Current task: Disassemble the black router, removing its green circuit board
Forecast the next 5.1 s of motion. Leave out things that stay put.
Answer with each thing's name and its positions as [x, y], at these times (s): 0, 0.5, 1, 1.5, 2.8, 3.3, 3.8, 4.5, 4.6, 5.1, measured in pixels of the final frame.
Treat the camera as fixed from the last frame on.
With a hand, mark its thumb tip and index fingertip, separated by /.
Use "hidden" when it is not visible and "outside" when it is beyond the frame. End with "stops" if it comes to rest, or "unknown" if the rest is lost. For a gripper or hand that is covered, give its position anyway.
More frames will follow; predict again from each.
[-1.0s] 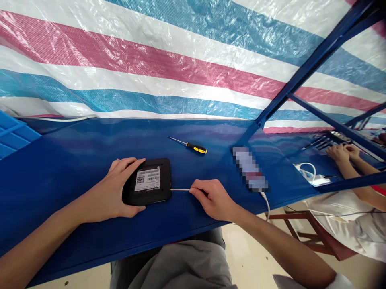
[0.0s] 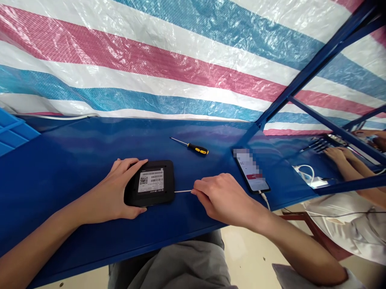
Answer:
screwdriver with long metal shaft: [192, 191] [193, 191] [194, 193] [193, 194] [186, 185] [185, 186] [184, 188] [189, 193] [188, 193] [187, 184]
right hand: [194, 190]/[205, 202] [195, 190]/[201, 199] [196, 191]/[199, 202] [197, 194]/[202, 206] [201, 186]/[201, 194] unknown

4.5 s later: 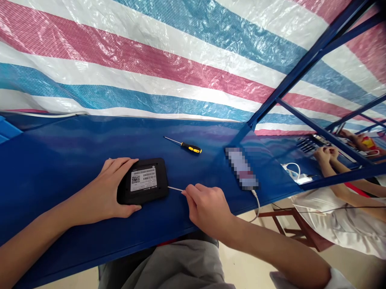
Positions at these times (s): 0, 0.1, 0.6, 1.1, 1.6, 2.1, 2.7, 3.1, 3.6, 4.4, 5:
screwdriver with long metal shaft: [182, 191] [181, 192] [180, 182] [183, 182] [183, 185] [181, 182] [185, 189] [185, 190] [185, 190] [182, 186] [185, 193]
right hand: [186, 191]/[189, 202] [187, 192]/[189, 203] [185, 181]/[190, 190] [185, 180]/[192, 188] [187, 183]/[194, 193] [186, 179]/[195, 189] [185, 188]/[191, 199] [185, 188]/[192, 200] [185, 189]/[192, 200] [186, 183]/[193, 194] [184, 192]/[190, 203]

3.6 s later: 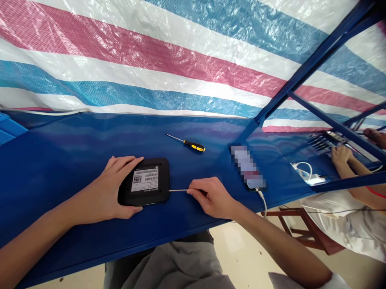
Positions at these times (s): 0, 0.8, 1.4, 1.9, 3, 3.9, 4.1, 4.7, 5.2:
left hand: [143, 203]/[143, 160] [142, 206]/[144, 161] [143, 205]/[145, 161] [144, 205]/[145, 161] [146, 204]/[145, 159] [143, 205]/[143, 158] [144, 206]/[144, 158] [159, 203]/[150, 158] [157, 204]/[155, 158]

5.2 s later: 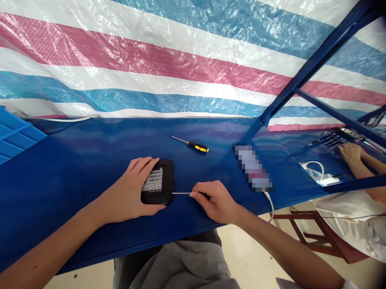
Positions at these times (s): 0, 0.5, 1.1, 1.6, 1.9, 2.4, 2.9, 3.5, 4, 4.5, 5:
screwdriver with long metal shaft: [190, 193] [190, 194] [190, 194] [191, 194] [190, 194] [188, 195] [188, 193] [186, 186] [186, 184] [189, 189] [189, 189]
right hand: [190, 193]/[194, 203] [189, 192]/[195, 204] [189, 191]/[194, 203] [190, 193]/[197, 204] [191, 193]/[198, 205] [190, 195]/[195, 208] [190, 194]/[195, 206] [189, 184]/[197, 191] [188, 181]/[198, 188] [189, 188]/[196, 196] [190, 189]/[197, 198]

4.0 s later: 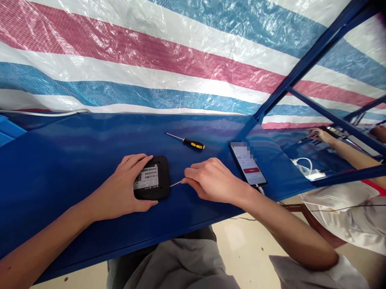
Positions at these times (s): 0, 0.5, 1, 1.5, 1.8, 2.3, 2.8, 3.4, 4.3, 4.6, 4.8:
left hand: [156, 198]/[153, 158] [154, 198]/[152, 157] [155, 199]/[153, 158] [140, 207]/[137, 157] [140, 203]/[139, 157] [142, 203]/[140, 158] [146, 201]/[141, 159] [145, 202]/[145, 160] [145, 202]/[145, 159] [147, 201]/[146, 158] [149, 200]/[146, 158]
right hand: [183, 178]/[194, 185] [184, 186]/[192, 194] [185, 187]/[192, 196] [186, 187]/[194, 195] [185, 183]/[196, 190] [190, 179]/[194, 183] [187, 183]/[195, 194] [183, 185]/[194, 195] [188, 182]/[198, 192] [191, 186]/[200, 198] [194, 182]/[203, 195]

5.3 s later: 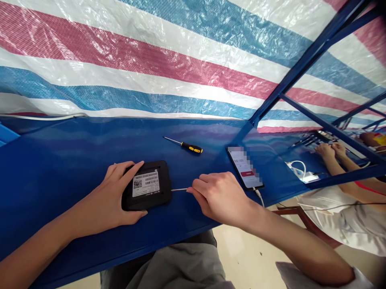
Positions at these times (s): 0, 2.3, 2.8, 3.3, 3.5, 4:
screwdriver with long metal shaft: [187, 189] [178, 186] hidden hidden hidden [177, 186]
right hand: [190, 188]/[201, 199] [183, 184]/[189, 186] unknown

